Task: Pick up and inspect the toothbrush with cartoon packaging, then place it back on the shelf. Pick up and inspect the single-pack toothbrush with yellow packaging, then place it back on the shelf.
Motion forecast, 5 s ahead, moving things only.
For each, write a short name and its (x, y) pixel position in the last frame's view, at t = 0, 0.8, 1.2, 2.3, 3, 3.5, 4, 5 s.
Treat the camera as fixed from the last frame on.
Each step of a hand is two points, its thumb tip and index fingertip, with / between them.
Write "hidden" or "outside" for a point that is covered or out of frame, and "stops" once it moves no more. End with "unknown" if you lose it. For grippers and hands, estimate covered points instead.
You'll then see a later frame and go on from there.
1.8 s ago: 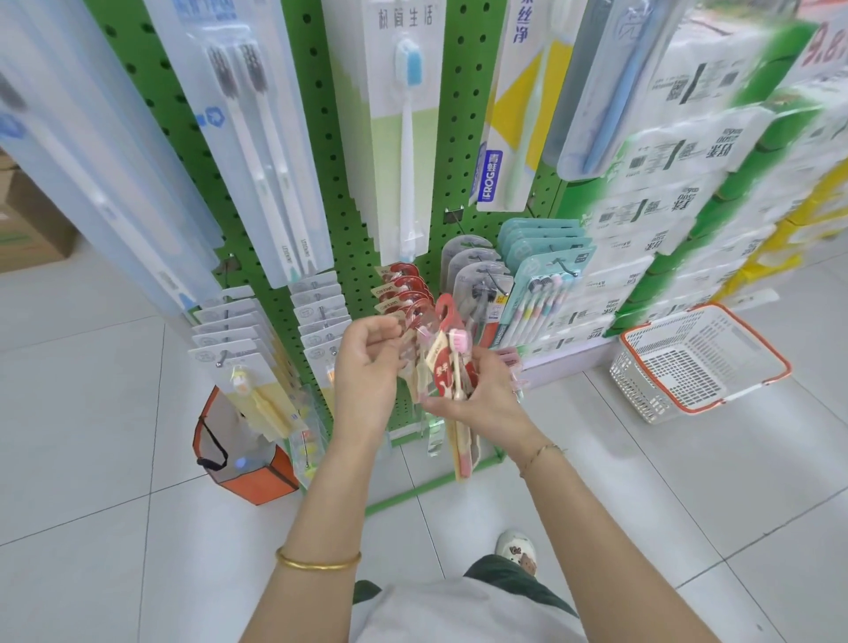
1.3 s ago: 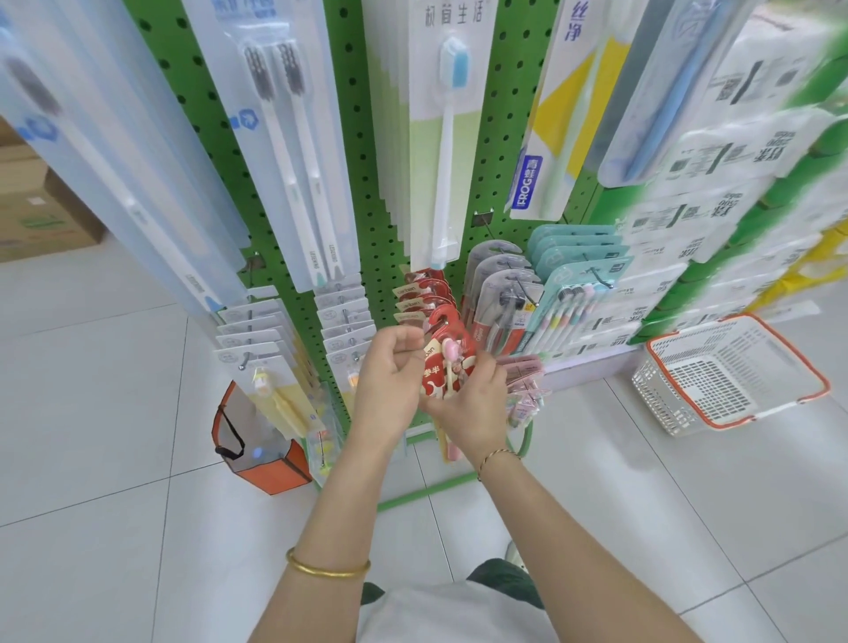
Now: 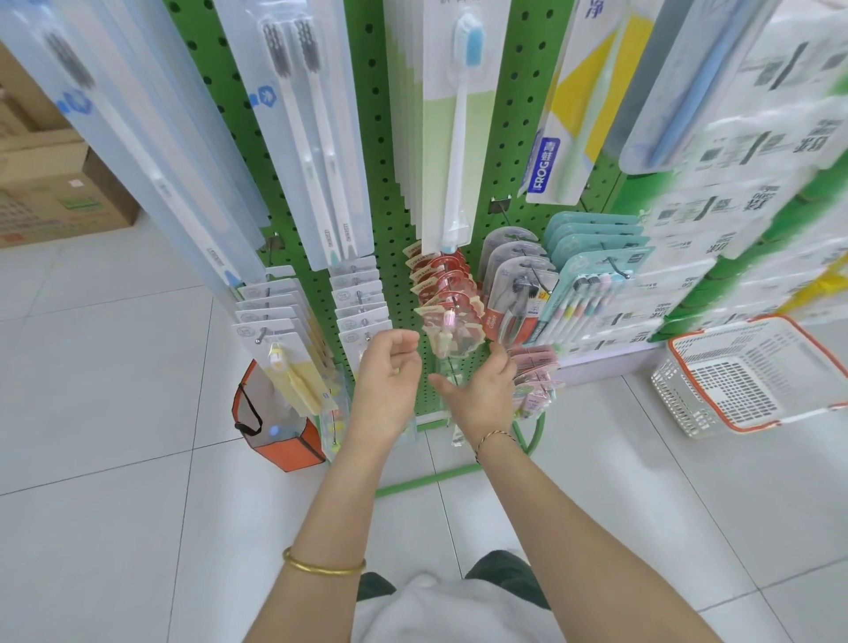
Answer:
yellow pack of orange and grey toothbrushes: (358, 355) (377, 381) (358, 384) (399, 440) (457, 413) (469, 398) (427, 409) (401, 438)
left hand: (409, 359)/(420, 334) (351, 407)/(358, 385) (333, 384)/(338, 368) (432, 396)/(427, 370) (439, 502)/(452, 420) (464, 485)/(448, 355) (425, 462)/(459, 381) (435, 371)/(425, 341)
right hand: (428, 375)/(494, 344) (400, 358)/(398, 348) (406, 360)/(394, 365) (443, 379)/(445, 400) (503, 363)/(498, 382) (508, 367)/(504, 387) (471, 356)/(460, 346) (449, 379)/(446, 385)

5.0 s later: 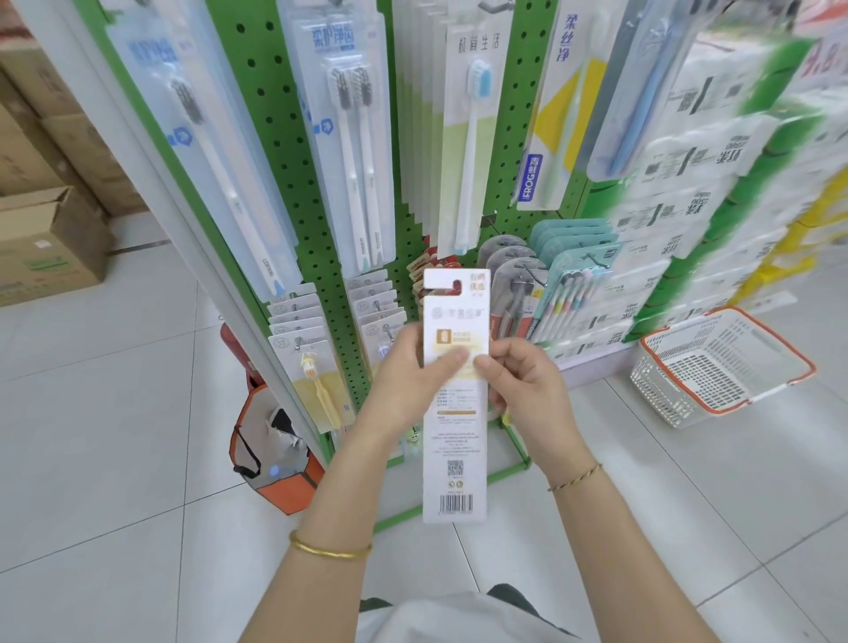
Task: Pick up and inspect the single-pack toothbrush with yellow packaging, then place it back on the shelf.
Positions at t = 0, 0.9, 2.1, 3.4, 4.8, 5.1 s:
yellow pack of orange and grey toothbrushes: (456, 395) (497, 382) (396, 378) stops
yellow pack of blue and purple toothbrushes: (384, 347) (384, 347) hidden (355, 341) (437, 416) (442, 411)
left hand: (466, 350)/(452, 328) (468, 482)/(477, 454) (364, 360)/(364, 339) (335, 342)/(338, 337) (407, 326)/(395, 308) (437, 329)/(388, 294)
right hand: (478, 356)/(477, 360) (517, 341)/(467, 321) (393, 384)/(425, 355) (379, 317)/(373, 319) (451, 387)/(441, 392) (455, 373)/(449, 384)

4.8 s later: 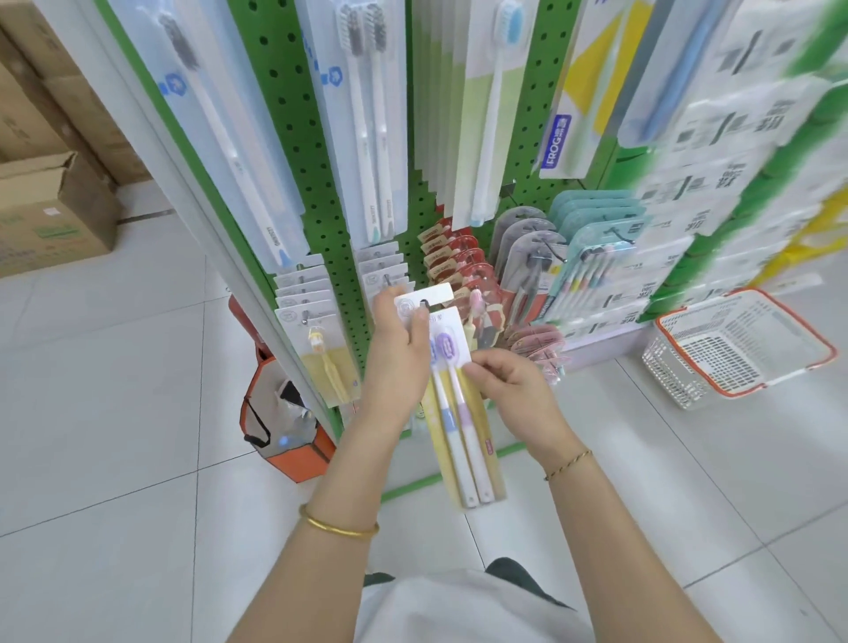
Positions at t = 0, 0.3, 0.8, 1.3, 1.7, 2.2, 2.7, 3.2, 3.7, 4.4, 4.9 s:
yellow pack of blue and purple toothbrushes: (452, 398) (456, 393) (485, 367) (519, 356) (518, 349) (521, 343) (462, 381) (427, 423) (442, 374) (411, 361) (406, 349)
left hand: (421, 302)/(409, 282) (452, 306)/(401, 267) (493, 396)/(484, 322) (498, 455)/(488, 358) (470, 420)/(481, 345) (479, 424)/(499, 401) (436, 299)/(434, 289) (416, 323)/(412, 308) (373, 331)/(365, 298) (374, 337)/(372, 299) (381, 336)/(379, 297)
right hand: (465, 366)/(454, 371) (469, 352)/(462, 364) (518, 334)/(505, 337) (553, 340)/(539, 350) (549, 328)/(537, 335) (528, 328)/(526, 324) (470, 373)/(468, 365) (429, 405)/(402, 404) (421, 384)/(451, 351) (391, 372)/(426, 354) (392, 363)/(431, 335)

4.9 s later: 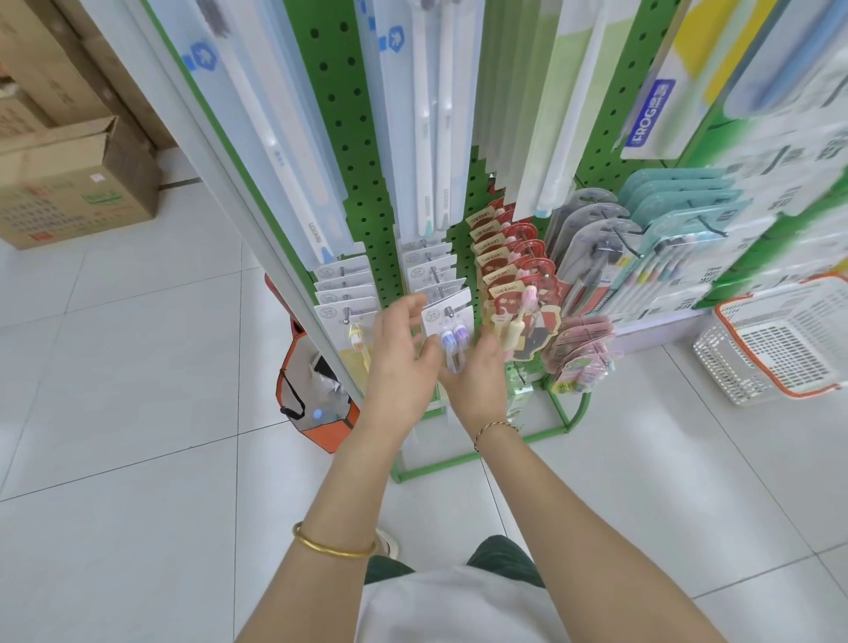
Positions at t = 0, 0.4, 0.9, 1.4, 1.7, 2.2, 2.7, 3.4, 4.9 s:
yellow pack of blue and purple toothbrushes: hidden hidden hidden hidden hidden hidden (415, 333) (408, 354) (547, 383)
left hand: (426, 337)/(425, 293) (433, 337)/(425, 295) (424, 339)/(420, 296) (416, 344)/(414, 299) (413, 345)/(409, 300) (411, 349)/(406, 303) (402, 335)/(390, 306) (373, 338)/(375, 344) (550, 379)/(542, 343)
right hand: (433, 360)/(475, 330) (449, 335)/(481, 305) (435, 340)/(469, 314) (472, 276)/(460, 263) (478, 275)/(458, 286) (461, 270)/(448, 273) (440, 286)/(432, 289) (429, 299)/(416, 295) (575, 346)/(567, 360)

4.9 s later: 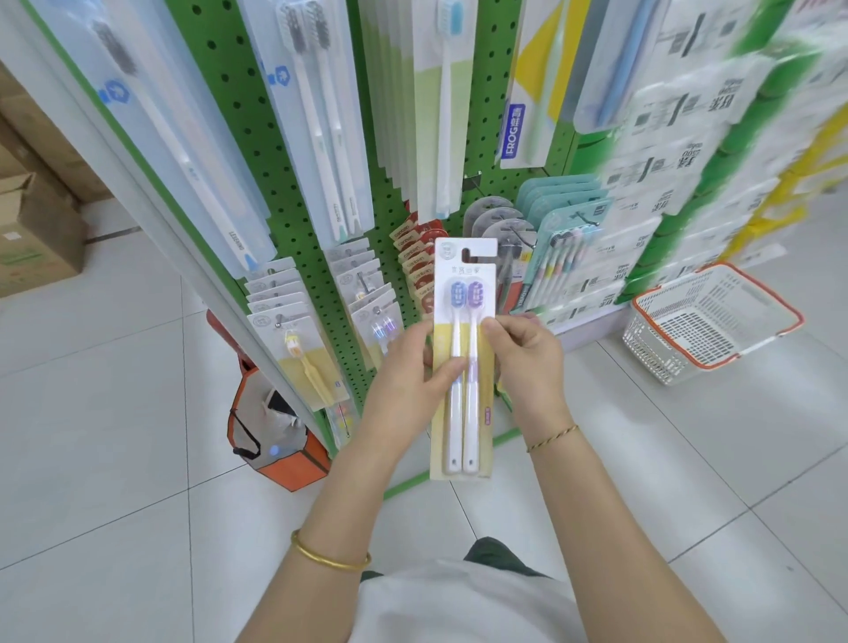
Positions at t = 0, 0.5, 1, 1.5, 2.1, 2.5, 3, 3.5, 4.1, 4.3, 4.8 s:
yellow pack of blue and purple toothbrushes: (464, 358) (516, 328) (488, 307) (473, 328) (431, 345) (402, 369) (391, 353) (389, 352) stops
left hand: (464, 353)/(454, 324) (504, 424)/(479, 336) (443, 380)/(461, 318) (448, 349)/(462, 354) (387, 356)/(392, 348) (348, 344)/(350, 323) (348, 346)/(353, 321) (333, 327)/(338, 295) (324, 290)/(335, 267) (322, 283)/(332, 270) (322, 287)/(332, 276)
right hand: (484, 324)/(476, 335) (542, 309)/(533, 321) (513, 289)/(500, 308) (508, 278)/(460, 282) (411, 329)/(432, 308) (377, 372)/(417, 351) (366, 357)/(403, 345) (365, 361)/(401, 347) (393, 352)/(414, 332) (382, 331)/(397, 317) (367, 331)/(382, 312)

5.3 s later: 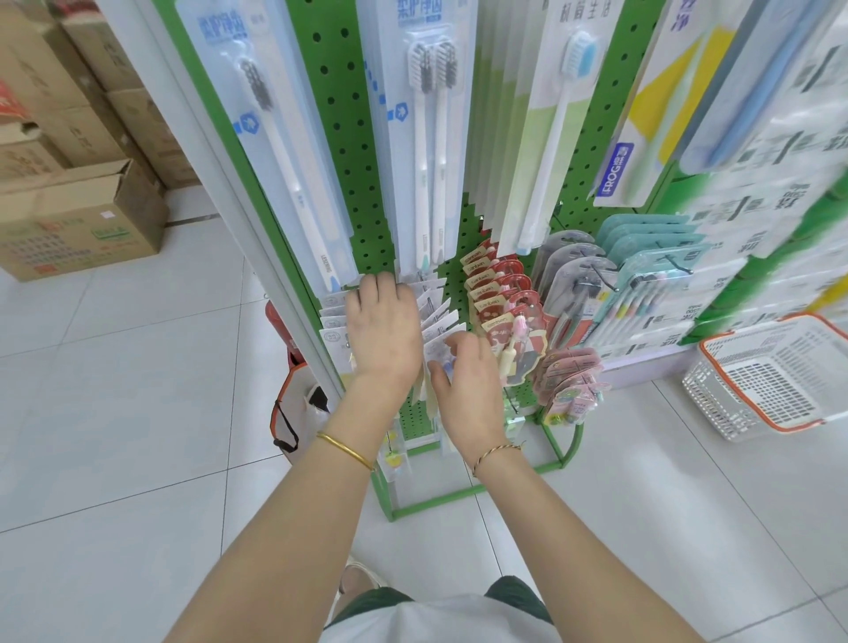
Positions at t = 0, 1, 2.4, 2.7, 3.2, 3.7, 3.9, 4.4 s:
yellow pack of orange and grey toothbrushes: hidden (422, 408) (573, 381) (580, 366) (539, 374) (483, 418) (468, 442) (471, 411)
left hand: (392, 335)/(396, 322) (391, 347)/(393, 358) (558, 481)/(548, 360) (535, 461)/(548, 364) (522, 412)/(525, 413) (473, 335)/(483, 326) (481, 351)/(486, 334) (410, 348)/(414, 326)
right hand: (436, 359)/(448, 339) (465, 373)/(458, 359) (611, 349)/(602, 355) (625, 339)/(612, 351) (558, 353)/(563, 357) (492, 407)/(471, 393) (477, 419)/(444, 400) (450, 398)/(478, 378)

